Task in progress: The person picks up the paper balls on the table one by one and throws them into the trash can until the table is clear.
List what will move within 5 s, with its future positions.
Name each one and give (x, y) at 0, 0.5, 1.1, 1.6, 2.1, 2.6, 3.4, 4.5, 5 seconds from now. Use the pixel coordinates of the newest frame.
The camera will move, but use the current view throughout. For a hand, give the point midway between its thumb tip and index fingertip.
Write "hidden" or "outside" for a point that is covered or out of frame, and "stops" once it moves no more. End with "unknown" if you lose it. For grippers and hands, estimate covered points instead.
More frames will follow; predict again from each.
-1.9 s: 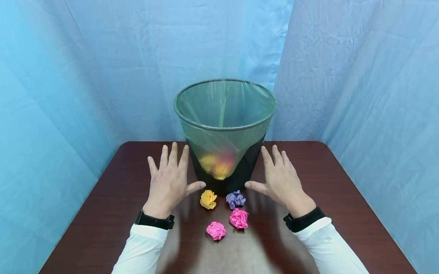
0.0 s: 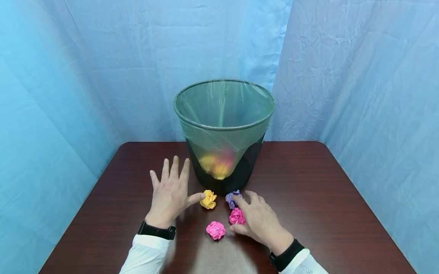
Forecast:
pink crumpled paper ball: (237, 218) (237, 219) (238, 221) (238, 221) (247, 209) (257, 192) (264, 175) (274, 149) (279, 138)
right hand: (232, 211) (232, 219) (235, 222) (237, 221) (244, 208) (254, 193) (263, 174) (273, 149) (276, 136)

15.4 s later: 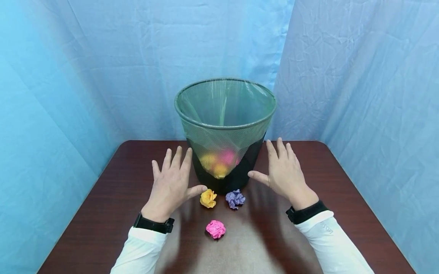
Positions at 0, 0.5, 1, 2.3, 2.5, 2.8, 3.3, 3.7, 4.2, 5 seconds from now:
yellow crumpled paper ball: (209, 199) (209, 199) (209, 199) (209, 199) (209, 199) (209, 199) (211, 202) (210, 203) (208, 204) (199, 193)
right hand: (261, 156) (259, 161) (257, 166) unknown

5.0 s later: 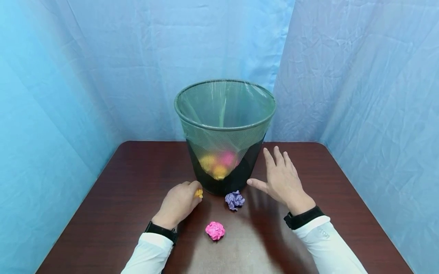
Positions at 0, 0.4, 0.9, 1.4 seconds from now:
yellow crumpled paper ball: (199, 194) (194, 187) (191, 181) (186, 174)
left hand: (202, 194) (197, 186) (195, 182) (190, 175)
right hand: (259, 165) (260, 160) (261, 156) (262, 151)

